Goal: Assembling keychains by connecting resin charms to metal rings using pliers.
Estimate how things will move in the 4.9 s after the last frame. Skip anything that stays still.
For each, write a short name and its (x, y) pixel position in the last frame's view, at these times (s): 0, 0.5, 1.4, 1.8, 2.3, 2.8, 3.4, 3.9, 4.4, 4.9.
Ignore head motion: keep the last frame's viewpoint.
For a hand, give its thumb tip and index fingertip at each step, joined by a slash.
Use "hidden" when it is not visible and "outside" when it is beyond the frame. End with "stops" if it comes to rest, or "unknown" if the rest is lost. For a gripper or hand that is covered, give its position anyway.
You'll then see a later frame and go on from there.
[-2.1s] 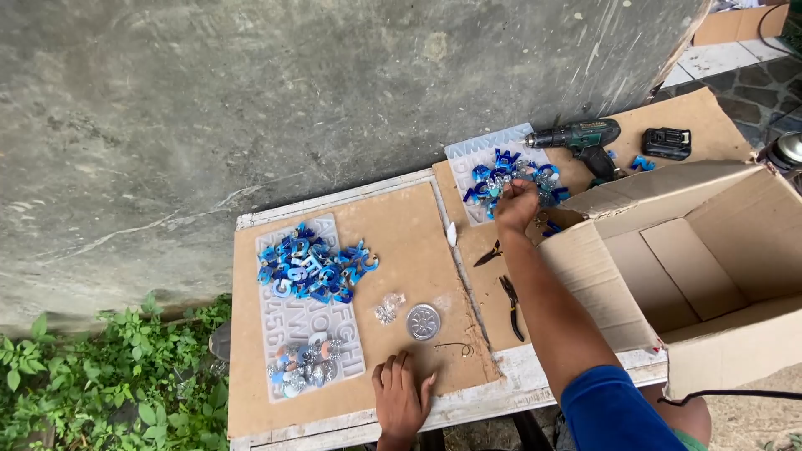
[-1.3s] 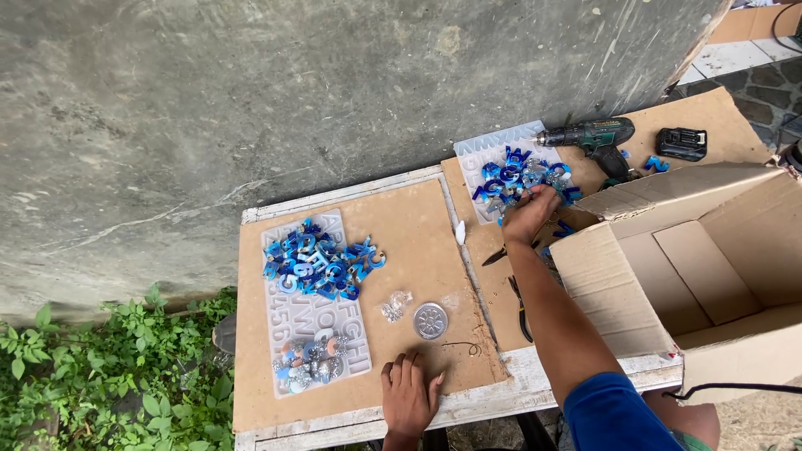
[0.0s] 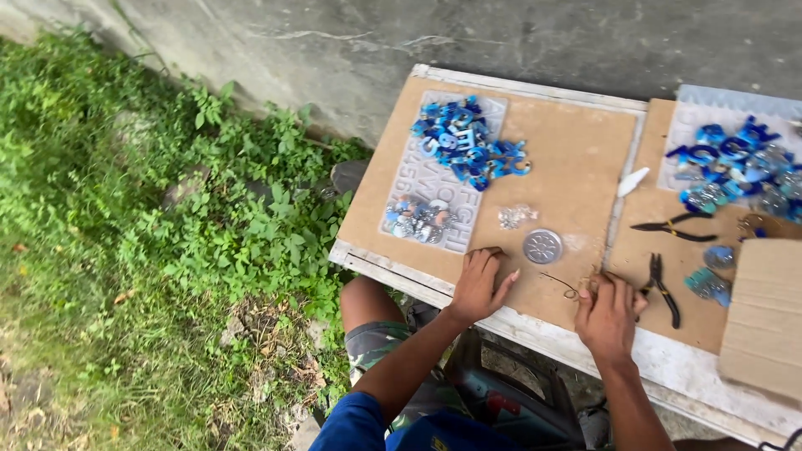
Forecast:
pink and silver glitter resin charm: hidden hidden (565, 230) (618, 272) (623, 271) (628, 286) (527, 254) (497, 222) stops
left hand: (516, 276)/(505, 261) (460, 223)/(454, 203) (579, 247)/(566, 219) (610, 273)/(617, 265) (616, 268)/(630, 261) (618, 281)/(640, 275) (519, 251)/(516, 249) (501, 221)/(503, 223) stops
right hand: (579, 290)/(592, 277) (594, 287)/(599, 281) (587, 291)/(603, 281) (653, 305)/(667, 285) (636, 356)/(647, 267) (646, 350)/(657, 270) (601, 279)/(600, 290) (556, 230)/(551, 223) (531, 219)/(531, 222) (526, 221)/(527, 223)

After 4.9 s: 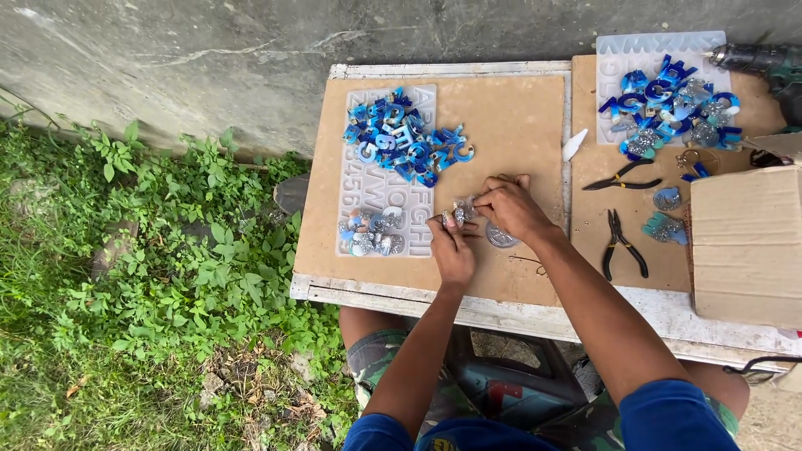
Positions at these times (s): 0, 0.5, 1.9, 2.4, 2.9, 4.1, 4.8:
right hand: (477, 211)/(478, 212) (481, 204)/(485, 209) (500, 196)/(487, 183) (508, 185)/(499, 184) (522, 186)/(522, 187) (529, 224)/(531, 220) (516, 240)/(515, 237)

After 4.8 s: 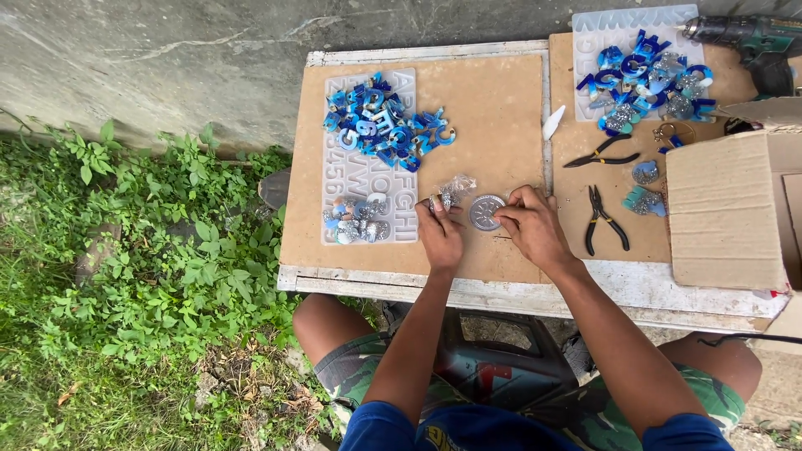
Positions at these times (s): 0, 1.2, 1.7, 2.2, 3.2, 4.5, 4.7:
pink and silver glitter resin charm: (436, 203) (439, 203) (440, 206) (465, 208) (502, 237) (511, 236) (513, 237)
silver glitter resin charm: hidden hidden hidden (472, 223) (504, 256) hidden hidden
left hand: (434, 202)/(440, 206) (437, 201)/(442, 204) (434, 203)/(446, 210) (452, 203)/(470, 216) (490, 228)/(513, 239) (492, 235)/(499, 240) (493, 239)/(503, 236)
right hand: (499, 221)/(498, 218) (500, 222)/(498, 220) (500, 222)/(500, 223) (502, 206)/(496, 207) (527, 234)/(518, 244) (520, 234)/(512, 241) (519, 232)/(510, 239)

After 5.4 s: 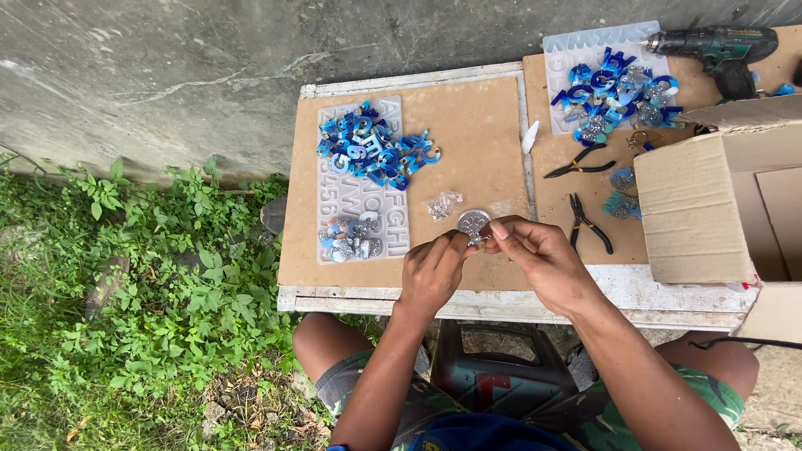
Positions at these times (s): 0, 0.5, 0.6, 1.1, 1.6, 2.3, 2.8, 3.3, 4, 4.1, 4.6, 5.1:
black-handled needle-nose pliers: (580, 219) (580, 219) (581, 217) (594, 212) (521, 251) (515, 255) (515, 255) (518, 252) (514, 255) (512, 253) (514, 249) (519, 240)
pink and silver glitter resin charm: (477, 241) (477, 233) (479, 232) (489, 228) (492, 229) (490, 231) (492, 233) (487, 234) (489, 223) (485, 223) (481, 218) (491, 213)
silver glitter resin charm: hidden (477, 250) (479, 249) hidden hidden hidden hidden (494, 249) hidden hidden hidden hidden
left hand: (472, 247)/(469, 239) (462, 227)/(477, 239) (465, 225)/(483, 228) (487, 234)/(489, 220) (485, 228)/(490, 222) (486, 234)/(490, 228) (491, 237)/(492, 229) (504, 260)/(494, 226) (477, 232)/(501, 224) (474, 228)/(496, 217) (466, 213)/(474, 206) (492, 220)/(491, 199)
right hand: (496, 231)/(486, 243) (549, 238)/(593, 229) (560, 233)/(593, 230) (578, 211)/(575, 227) (518, 257)/(507, 269) (512, 263)/(508, 273) (514, 264)/(510, 270) (518, 267)/(517, 277) (516, 268)/(514, 290) (514, 265)/(511, 286) (516, 260)/(510, 271) (521, 251)/(514, 262)

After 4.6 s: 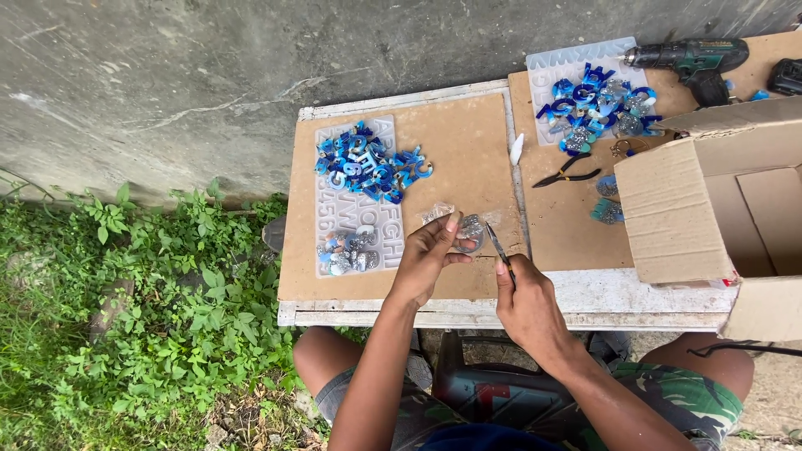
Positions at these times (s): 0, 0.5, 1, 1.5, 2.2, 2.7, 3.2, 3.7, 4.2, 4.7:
left hand: (454, 221)/(463, 214) (477, 226)/(476, 206) (482, 236)/(477, 208) (470, 211)/(468, 210) (459, 207)/(468, 213) (462, 216)/(460, 201) (479, 231)/(472, 201) (469, 214)/(465, 209) (453, 207)/(462, 209) (481, 227)/(488, 214)
right hand: (504, 264)/(500, 276) (509, 256)/(503, 267) stops

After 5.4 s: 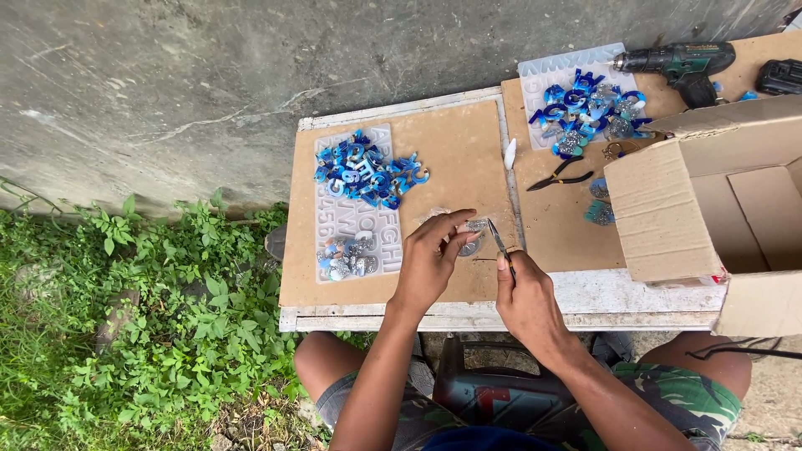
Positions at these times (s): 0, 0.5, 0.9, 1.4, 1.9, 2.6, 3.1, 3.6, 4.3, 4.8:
left hand: (472, 235)/(476, 212) (467, 223)/(461, 213) (448, 210)/(459, 206) (480, 240)/(473, 212) (457, 214)/(468, 217) (477, 229)/(481, 214) (477, 236)/(463, 207) (449, 204)/(461, 208) (473, 229)/(460, 198) (474, 228)/(477, 211)

